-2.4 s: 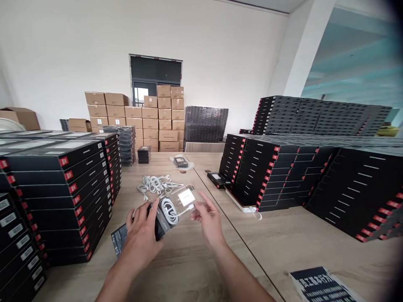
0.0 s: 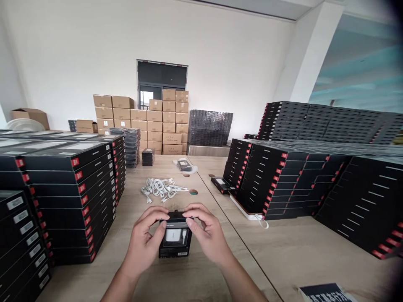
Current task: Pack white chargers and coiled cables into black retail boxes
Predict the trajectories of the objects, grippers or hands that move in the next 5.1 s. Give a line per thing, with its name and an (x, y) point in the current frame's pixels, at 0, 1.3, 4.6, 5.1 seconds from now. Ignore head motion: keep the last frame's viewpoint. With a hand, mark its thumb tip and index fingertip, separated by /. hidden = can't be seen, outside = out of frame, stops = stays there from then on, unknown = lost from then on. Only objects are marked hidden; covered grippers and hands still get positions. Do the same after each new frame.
black retail box with window: (175, 237) (167, 223) (1, 187) (1, 187)
clear tray with charger and cable: (175, 235) (167, 211) hidden hidden
left hand: (164, 221)/(170, 219) (157, 210)/(153, 199) unknown
right hand: (188, 218)/(183, 216) (182, 225)/(182, 201) (149, 211)/(150, 183) (215, 182)/(220, 180)

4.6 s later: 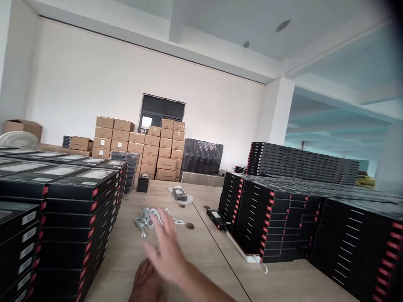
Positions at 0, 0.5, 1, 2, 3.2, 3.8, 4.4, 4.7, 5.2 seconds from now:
black retail box with window: (217, 218) (215, 213) (194, 206) (157, 254) (155, 281) (150, 274) (127, 287) (118, 292) (118, 292)
clear tray with white charger: hidden hidden hidden hidden hidden hidden (193, 256) outside (174, 293)
right hand: (150, 248)/(153, 216) (210, 216)/(215, 214) (195, 212)/(200, 208) (172, 271)/(170, 247) (179, 286)/(173, 266) (184, 272)/(174, 260) (205, 241)/(203, 246) (182, 257)/(183, 269) (175, 228)/(173, 218)

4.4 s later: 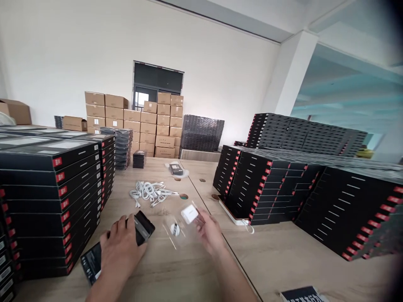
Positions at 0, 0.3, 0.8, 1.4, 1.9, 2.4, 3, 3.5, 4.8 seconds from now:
black retail box with window: (118, 247) (109, 252) stops
clear tray with white charger: (182, 221) (164, 261) (163, 252) (163, 272) stops
coiled white cable: hidden hidden hidden (168, 199) (163, 229) (164, 231) (161, 231) (166, 232) (159, 228)
left hand: (140, 237)/(135, 214) (159, 247)/(165, 226) (162, 266)/(160, 237) (160, 230)/(155, 213) (163, 225)/(165, 233) (161, 225)/(162, 237) (160, 222)/(160, 236) (165, 227)/(165, 239) (155, 233)/(153, 238)
right hand: (196, 208)/(194, 212) (173, 222)/(174, 232) (170, 198)/(168, 190) (169, 197)/(168, 198) (172, 214)/(168, 216) (175, 231)/(174, 235) (172, 225)/(165, 213) (188, 205)/(186, 210) (172, 236)/(172, 242)

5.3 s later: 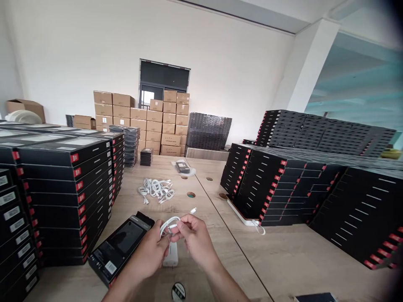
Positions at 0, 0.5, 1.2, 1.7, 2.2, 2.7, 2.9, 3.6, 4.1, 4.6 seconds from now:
clear tray with white charger: (174, 268) (174, 268) (173, 270) (179, 228) (164, 214) (163, 214) (164, 213) (164, 212) (161, 209) (157, 214)
coiled white cable: (171, 225) (170, 223) (204, 232) (197, 223) (172, 226) (169, 228) (170, 226) (167, 226) (167, 223) (166, 228)
right hand: (176, 217)/(177, 224) (175, 221)/(178, 225) (209, 202)/(205, 207) (204, 204)/(199, 204) (180, 217)/(177, 204) (175, 220)/(171, 210) (173, 219)/(168, 210) (181, 221)/(175, 203) (179, 216)/(173, 210) (178, 214)/(179, 216)

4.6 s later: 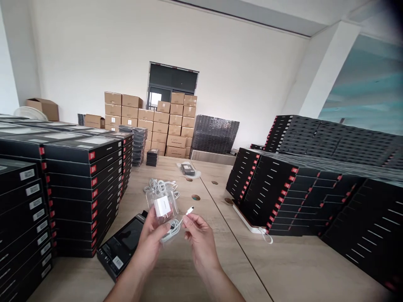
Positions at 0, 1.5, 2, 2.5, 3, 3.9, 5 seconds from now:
black retail box with window: (123, 245) (123, 245) (123, 245) (123, 245) (123, 245) (123, 245) (131, 252)
clear tray with white charger: (164, 214) (173, 226) (172, 228) (166, 225) (165, 225) (165, 226) (178, 240)
coiled white cable: (172, 229) (175, 241) (173, 244) (168, 243) (168, 242) (168, 242) (173, 254)
left hand: (171, 221)/(165, 201) (178, 233)/(177, 208) (175, 235)/(175, 211) (170, 229)/(167, 208) (168, 231)/(166, 206) (162, 232)/(167, 207) (148, 242)/(146, 220)
right hand: (184, 215)/(185, 218) (185, 218)/(178, 207) (183, 224)/(176, 213) (176, 238)/(175, 206) (179, 230)/(173, 209) (192, 216)/(187, 203) (195, 215)/(191, 213)

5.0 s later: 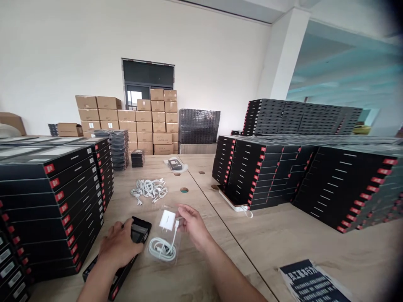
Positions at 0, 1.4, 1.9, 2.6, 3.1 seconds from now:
black retail box with window: (120, 256) (173, 234) (162, 244) (156, 242) (156, 243)
clear tray with white charger: (166, 234) (177, 207) (164, 243) (158, 237) (158, 241)
coiled white cable: (162, 248) (184, 213) (172, 245) (168, 236) (168, 240)
left hand: (138, 242)/(135, 221) (176, 245)/(156, 199) (164, 229)/(155, 204) (149, 218)/(143, 216) (148, 221)/(153, 224)
right hand: (180, 206)/(177, 205) (187, 199)/(181, 195) (182, 203)/(177, 198) (174, 218)/(176, 215) (173, 219)/(166, 221)

